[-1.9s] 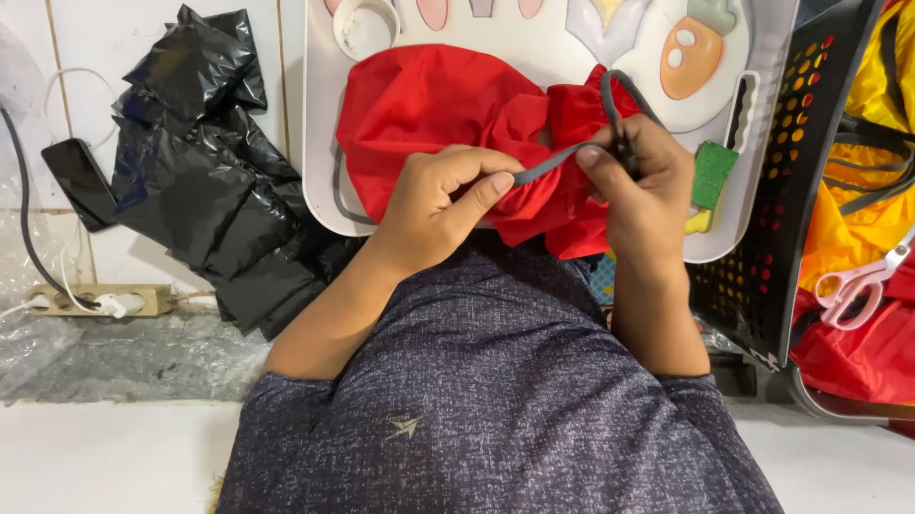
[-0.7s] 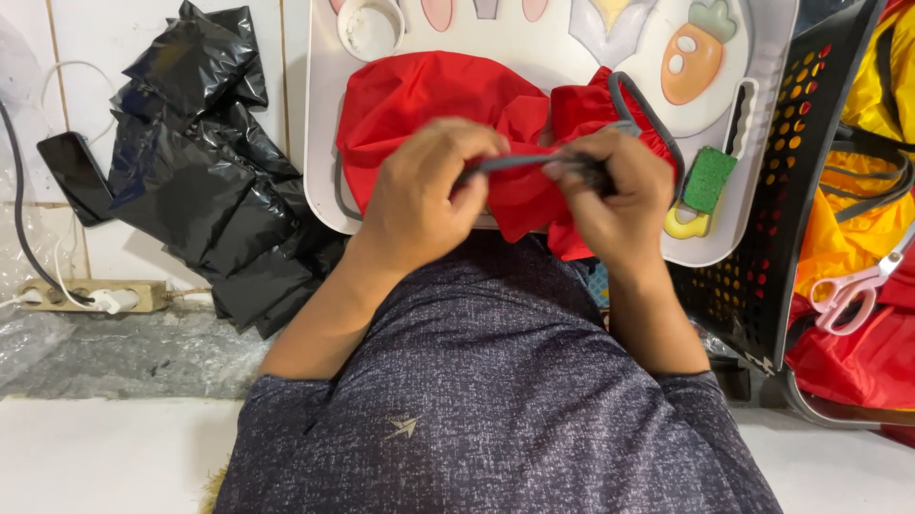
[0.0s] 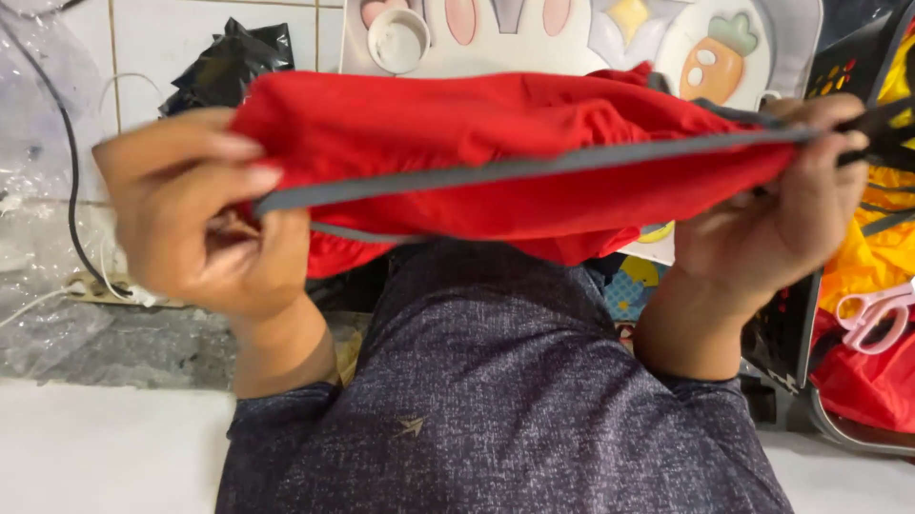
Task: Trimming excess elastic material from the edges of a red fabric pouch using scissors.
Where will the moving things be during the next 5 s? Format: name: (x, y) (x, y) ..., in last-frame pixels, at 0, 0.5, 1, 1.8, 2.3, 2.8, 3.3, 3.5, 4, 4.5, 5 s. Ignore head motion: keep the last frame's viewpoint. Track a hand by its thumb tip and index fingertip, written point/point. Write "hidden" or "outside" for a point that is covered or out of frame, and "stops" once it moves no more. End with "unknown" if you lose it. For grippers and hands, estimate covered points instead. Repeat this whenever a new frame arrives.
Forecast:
red fabric pouch with gray elastic trim: (508, 164) (496, 175) (512, 135) (583, 93) (535, 124) (502, 163) (519, 163) (520, 163) (527, 169) (516, 172) (511, 172)
small black thread snips: (863, 131) (734, 87) (751, 116) (869, 88) (846, 214) (763, 129) (751, 128) (748, 127) (628, 165) (605, 163) (623, 163)
left hand: (280, 160)/(263, 177) (364, 117)/(379, 118) (439, 42)/(440, 40) (422, 38)/outside (414, 83)/(389, 56) (438, 83)/(439, 94) (480, 122)/(445, 100) (481, 104)/(459, 107) (477, 109)/(477, 108) (480, 138)/(483, 123) (506, 165)/(517, 152)
right hand: (824, 147)/(816, 119) (715, 92)/(708, 110) (724, 116)/(707, 112) (826, 72)/(824, 70) (776, 215)/(763, 192) (721, 127)/(722, 136) (709, 134)/(705, 139) (708, 131)/(707, 142) (604, 166)/(638, 134) (588, 172)/(611, 140) (612, 174)/(619, 137)

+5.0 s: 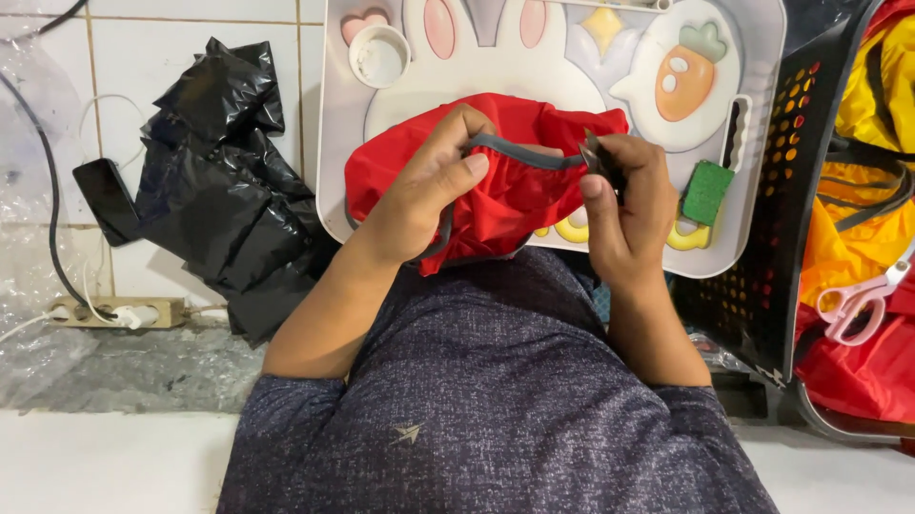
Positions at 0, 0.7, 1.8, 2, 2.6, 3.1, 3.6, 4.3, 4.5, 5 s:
red fabric pouch with gray elastic trim: (493, 174) (490, 152) (550, 113) (549, 120) (521, 139) (527, 135) stops
small black thread snips: (602, 163) (592, 194) (837, 178) (818, 148) (732, 133) (551, 190) (547, 197) (524, 196) stops
left hand: (488, 168)/(499, 155) (490, 167)/(499, 169) (388, 141)/(372, 130) (421, 157)/(404, 142) (455, 182)/(454, 162) (491, 189)/(491, 164) (498, 193)/(493, 166) (496, 190)/(493, 166) stops
right hand: (591, 173)/(596, 138) (575, 158)/(568, 162) (804, 130)/(796, 139) (770, 127)/(770, 136) (690, 142)/(702, 123) (507, 192)/(518, 183) (530, 212)/(542, 172) (510, 211)/(526, 171) stops

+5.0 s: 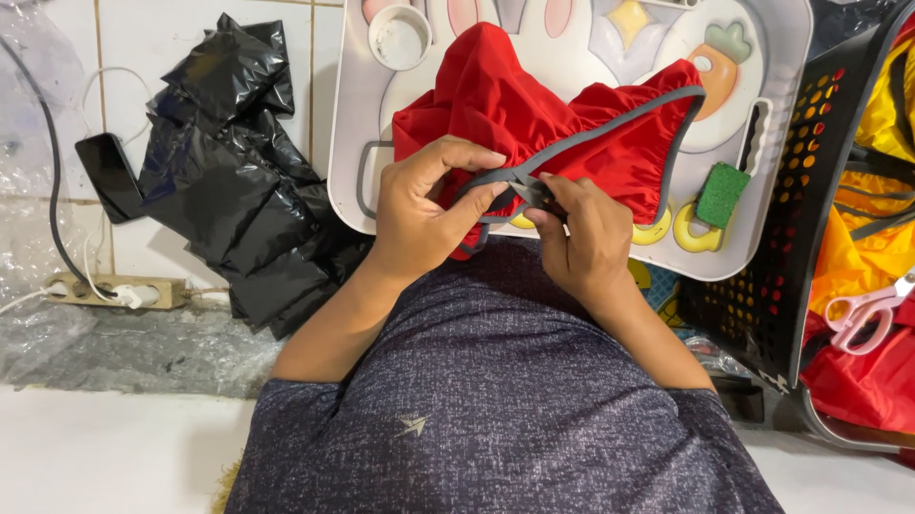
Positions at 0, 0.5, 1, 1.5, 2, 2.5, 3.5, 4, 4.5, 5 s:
small black thread snips: (538, 194) (535, 194) (540, 195) (567, 203) (547, 200) (551, 198) (598, 190) (589, 160) (550, 168) (591, 168)
left hand: (507, 184)/(504, 162) (509, 188)/(506, 162) (506, 183)/(499, 157) (502, 185)/(497, 161) (498, 180)/(492, 173) (508, 188)/(498, 168) (517, 172)/(519, 145) (530, 175)/(534, 165) (521, 162)/(527, 162) (539, 201)/(533, 157)
right hand: (523, 210)/(541, 170) (526, 209)/(542, 174) (525, 211)/(542, 173) (546, 215)/(566, 174) (528, 214)/(549, 167) (530, 214)/(550, 169) (541, 178)/(570, 140) (558, 171)/(557, 175) (546, 180)/(560, 148) (562, 177)/(567, 165)

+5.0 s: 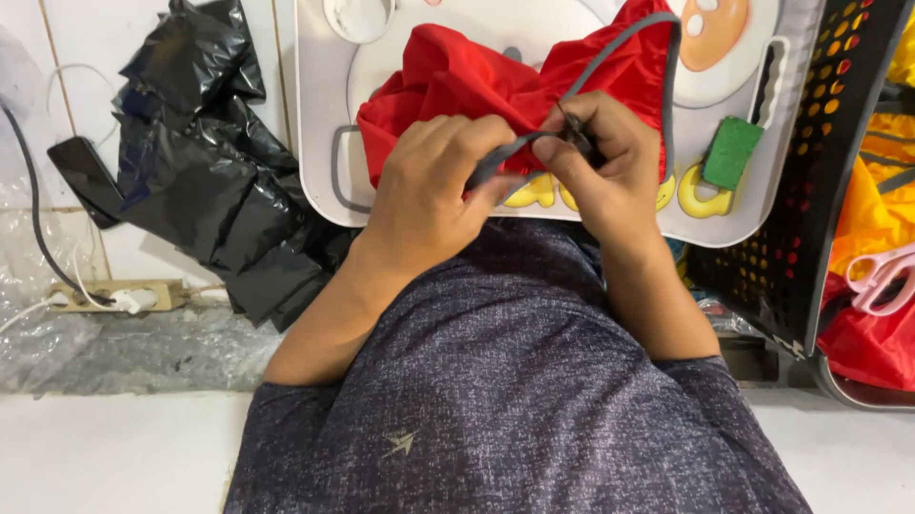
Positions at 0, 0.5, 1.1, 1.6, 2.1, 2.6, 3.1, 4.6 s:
small black thread snips: (578, 137) (576, 107) (571, 87) (532, 142) (528, 141) (551, 146) (526, 155) (515, 147)
left hand: (520, 180)/(506, 134) (502, 156)/(520, 159) (496, 147)/(505, 131) (491, 140)/(502, 137) (493, 140)/(505, 136) (482, 140)/(493, 117) (481, 128)/(488, 108) (482, 142)/(493, 131)
right hand: (546, 149)/(551, 136) (558, 134)/(554, 119) (566, 121)/(554, 69) (525, 167)/(534, 118) (526, 160)/(534, 122) (539, 165)/(552, 130) (520, 175)/(537, 122) (520, 171)/(528, 118)

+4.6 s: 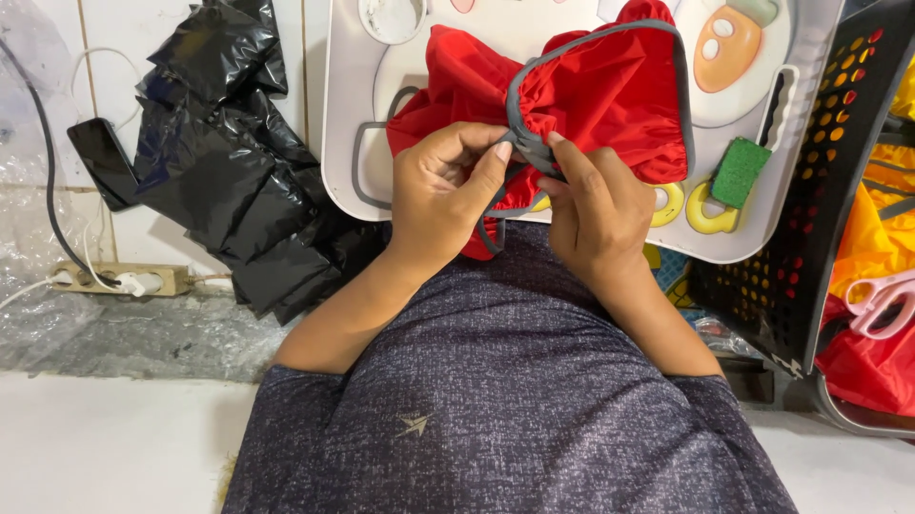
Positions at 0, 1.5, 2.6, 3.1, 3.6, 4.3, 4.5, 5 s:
small black thread snips: (540, 156) (543, 155) (564, 160) (542, 158) (534, 156) (551, 167) (544, 163) (648, 120)
left hand: (511, 148)/(521, 139) (513, 146)/(516, 131) (506, 135)/(511, 120) (507, 133)/(509, 127) (504, 136)/(505, 143) (505, 132)/(507, 138) (506, 133)/(508, 139) (512, 150)/(521, 125)
right hand: (544, 179)/(555, 129) (541, 175)/(562, 126) (555, 179)/(572, 130) (541, 179)/(557, 133) (538, 181)/(557, 136) (542, 184)/(555, 142) (543, 182)/(553, 141) (645, 138)/(629, 116)

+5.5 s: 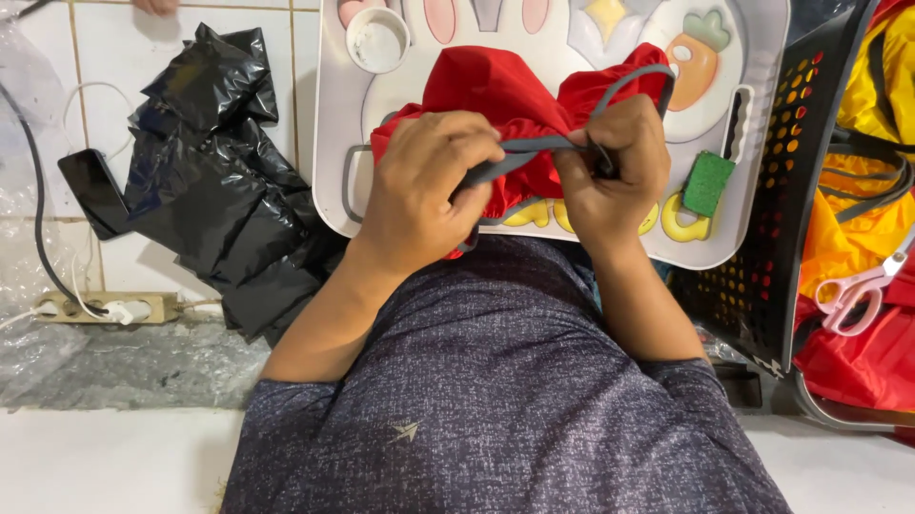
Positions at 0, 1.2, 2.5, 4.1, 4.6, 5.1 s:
red fabric pouch with gray elastic trim: (518, 117) (532, 133) (534, 133) hidden (530, 134) (529, 134)
small black thread snips: (599, 156) (555, 177) (539, 181) (546, 188) (537, 190) (537, 190)
left hand: (507, 175)/(498, 154) (511, 192)/(505, 142) (501, 176)/(496, 156) unknown
right hand: (563, 143)/(590, 142) (543, 191)/(552, 138) (529, 200)/(545, 158) stops

